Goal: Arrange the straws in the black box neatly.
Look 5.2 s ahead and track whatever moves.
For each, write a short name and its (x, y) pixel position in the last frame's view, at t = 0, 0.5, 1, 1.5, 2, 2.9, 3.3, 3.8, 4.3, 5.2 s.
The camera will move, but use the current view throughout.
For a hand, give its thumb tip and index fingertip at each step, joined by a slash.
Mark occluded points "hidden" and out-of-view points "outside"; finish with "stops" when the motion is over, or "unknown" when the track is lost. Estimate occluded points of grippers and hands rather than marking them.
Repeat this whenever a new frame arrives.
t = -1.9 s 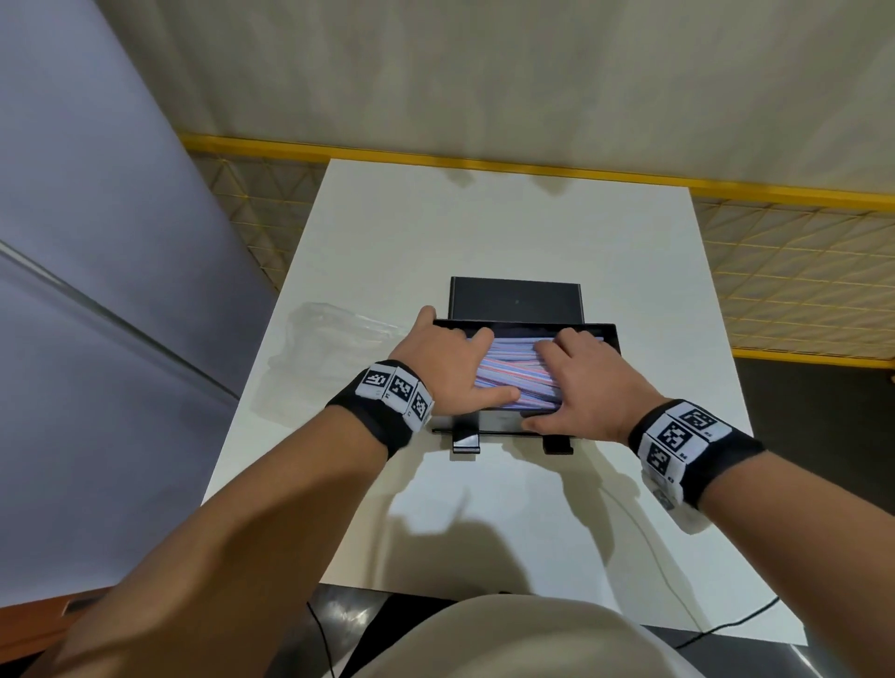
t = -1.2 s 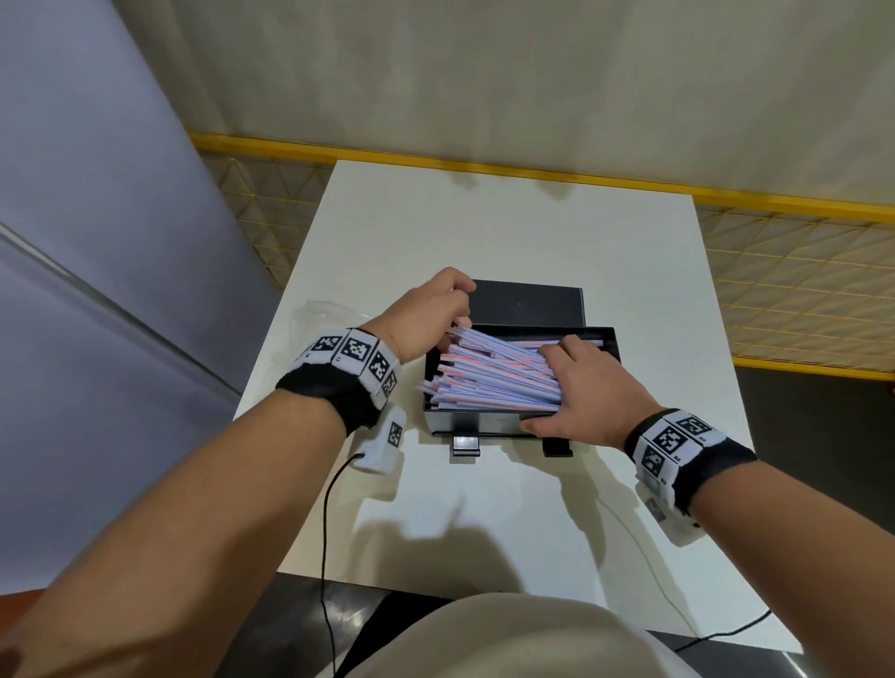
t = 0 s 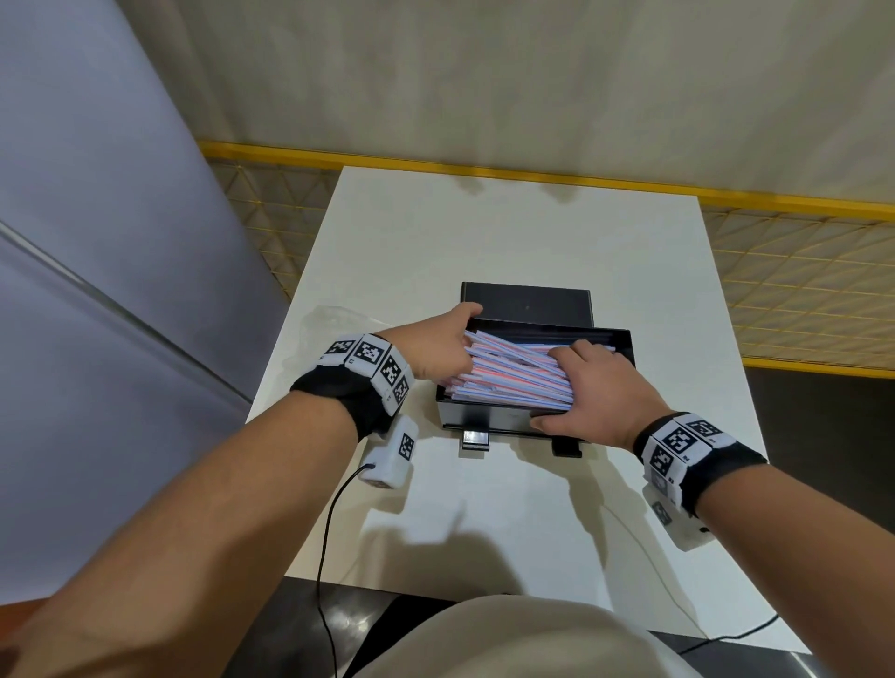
bundle of striped straws: (526, 372) (520, 364) (527, 367) (530, 368) (533, 365) (531, 365) (533, 362) (536, 364) (536, 364) (543, 361)
left hand: (462, 365)/(481, 308) (454, 338)/(465, 328) (382, 240)/(385, 231) (451, 315)/(459, 309) (433, 358)/(464, 347) (442, 342)/(450, 331) (383, 300)/(401, 299) (469, 336)/(461, 332) (416, 252)/(418, 248) (515, 386)/(510, 364)
right hand: (535, 423)/(546, 367) (534, 419)/(546, 357) (551, 401)/(577, 377) (600, 362)/(585, 314) (524, 416)/(538, 355) (524, 436)/(527, 366) (528, 433)/(532, 376) (528, 437)/(532, 377) (545, 422)/(543, 364) (536, 404)/(541, 377)

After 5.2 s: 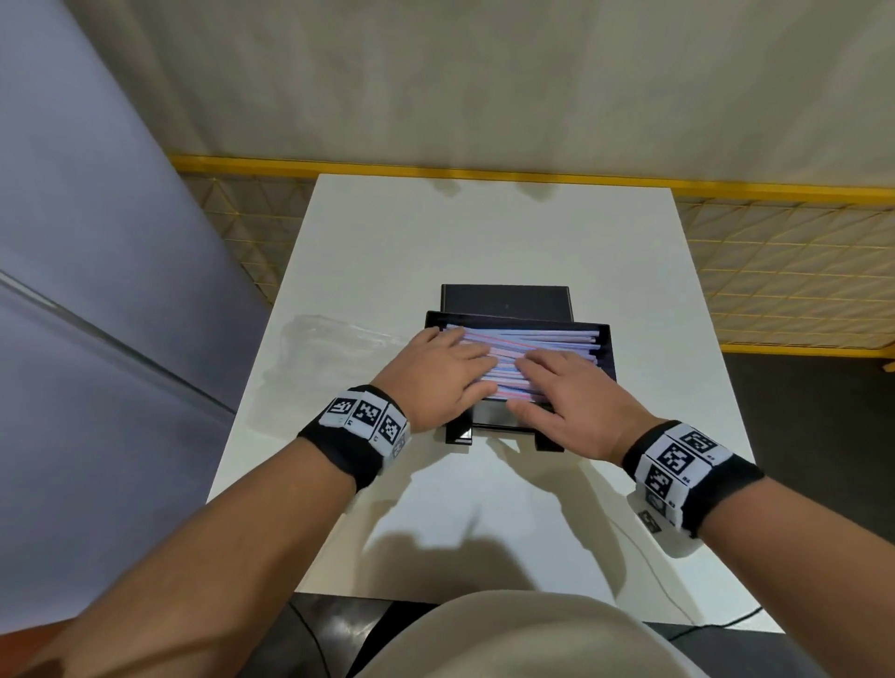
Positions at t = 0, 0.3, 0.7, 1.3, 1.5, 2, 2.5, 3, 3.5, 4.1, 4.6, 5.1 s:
bundle of striped straws: (520, 359) (518, 362) (520, 362) (515, 359) (514, 360) (510, 361) (513, 361) (504, 364) (525, 363) (527, 351) (532, 342) (533, 341)
left hand: (492, 386)/(489, 364) (481, 371)/(460, 360) (485, 372)/(474, 340) (468, 342)/(461, 345) (439, 312)/(436, 316) (476, 357)/(467, 353) (451, 321)/(454, 328) (428, 307)/(422, 317) (511, 413)/(494, 319) (505, 406)/(494, 327) stops
right hand: (513, 402)/(520, 376) (539, 387)/(547, 392) (528, 404)/(544, 405) (500, 400)/(517, 362) (507, 400)/(531, 376) (526, 373)/(531, 358) (526, 384)/(544, 388) (559, 356)/(569, 348) (515, 439)/(525, 424) (497, 428)/(517, 420) (494, 432)/(503, 414) (486, 422)/(498, 405)

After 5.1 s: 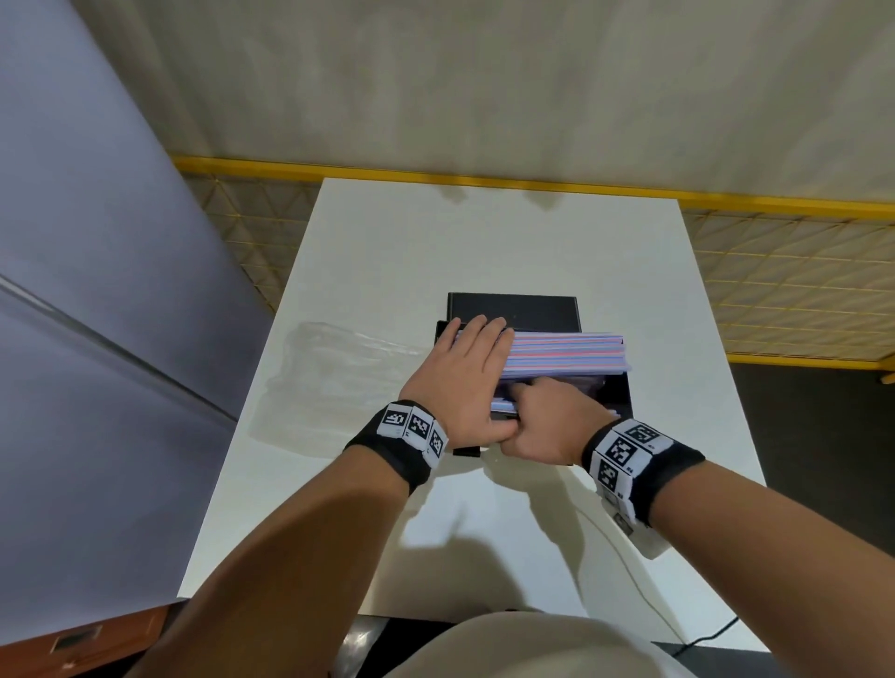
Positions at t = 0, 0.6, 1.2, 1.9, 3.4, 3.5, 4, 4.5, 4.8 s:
bundle of striped straws: (545, 355) (543, 360) (543, 360) (526, 382) (511, 375) (508, 376) (514, 376) (519, 381) (550, 372)
open black box: (533, 387) (533, 387) (533, 387) (533, 387) (524, 386) (524, 386) (526, 388) (529, 387) (555, 381)
left hand: (510, 418)/(503, 337) (511, 419)/(503, 339) (509, 419)/(502, 339) (523, 425)/(498, 353) (485, 421)/(439, 314) (485, 421)/(439, 313) (488, 422)/(446, 314) (439, 347)/(469, 348) (441, 318)/(474, 327)
right hand: (498, 438)/(508, 419) (509, 447)/(518, 427) (509, 440)/(514, 420) (537, 449)/(539, 379) (500, 400)/(506, 381) (522, 387)/(529, 363) (545, 385)/(550, 387) (600, 397)/(590, 415) (643, 398)/(639, 418)

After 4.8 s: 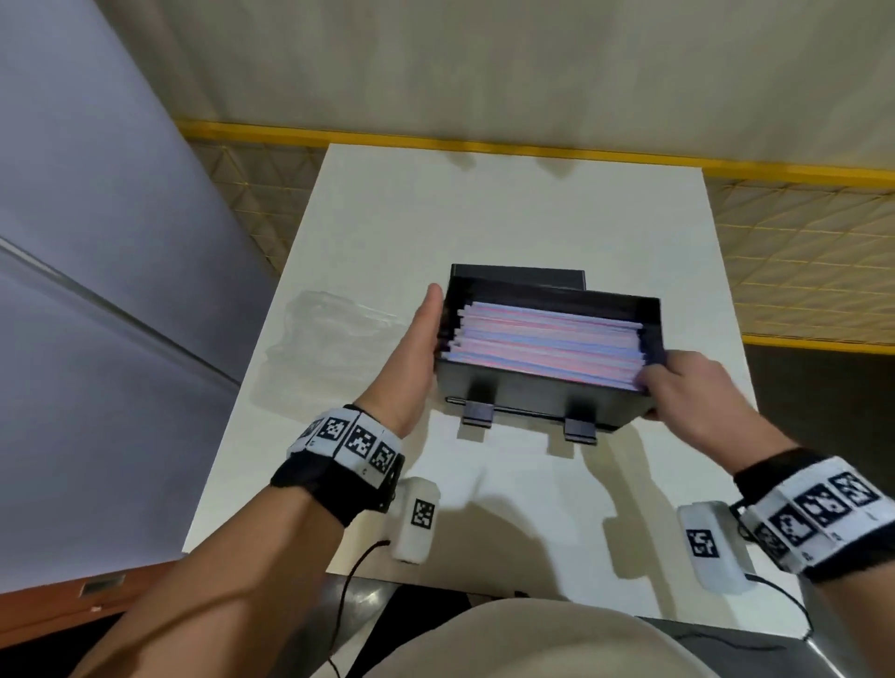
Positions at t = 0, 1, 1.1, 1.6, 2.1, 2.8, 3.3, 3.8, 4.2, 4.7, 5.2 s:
bundle of striped straws: (547, 345) (579, 371) (557, 363) (547, 353) (533, 363) (527, 359) (525, 361) (531, 362) (555, 352) (542, 326) (540, 305)
open black box: (548, 354) (577, 375) (552, 367) (550, 360) (538, 367) (540, 368) (541, 370) (540, 370) (562, 361) (538, 338) (529, 323)
left hand: (432, 286)/(470, 297) (486, 321)/(505, 312) (470, 313)/(489, 311) (442, 283)/(485, 296) (446, 361)/(473, 315) (451, 355)/(472, 323) (449, 355)/(465, 331) (453, 363)/(458, 339) (463, 353)/(483, 329) (449, 331)/(474, 318) (446, 311)/(475, 291)
right hand: (644, 374)/(638, 395) (700, 371)/(690, 395) (674, 373)/(670, 399) (668, 380)/(665, 400) (637, 363)/(643, 353) (520, 381)/(524, 370) (521, 384)/(526, 375) (617, 370)/(622, 341) (658, 373)/(645, 377) (637, 348)/(625, 357) (626, 327)/(619, 336)

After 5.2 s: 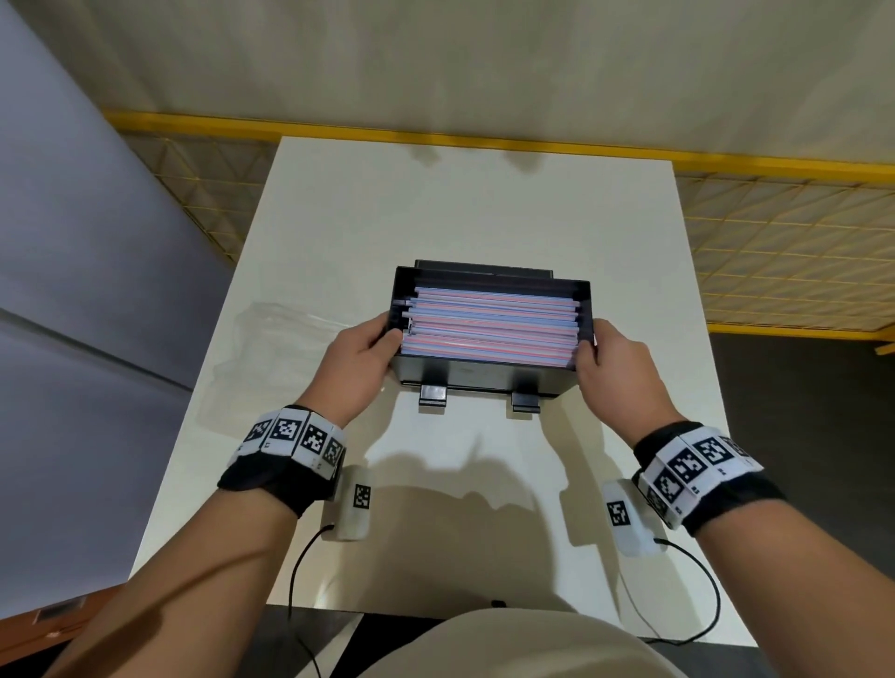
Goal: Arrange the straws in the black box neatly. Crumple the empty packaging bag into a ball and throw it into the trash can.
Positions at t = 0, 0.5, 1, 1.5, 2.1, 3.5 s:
open black box: (491, 334) (513, 333) stops
clear plastic packaging bag: (277, 363) (305, 373) (308, 429) (295, 389) (273, 341) (782, 551)
left hand: (398, 328)/(426, 309) (338, 376)/(289, 339) (294, 428)/(276, 426) (305, 355)/(292, 326) (261, 280)/(263, 276) (694, 527)/(691, 445)
right hand: (588, 341)/(582, 349) (605, 340)/(621, 313) (323, 455)/(321, 393) (283, 313)/(258, 317) (301, 193)/(198, 276) outside

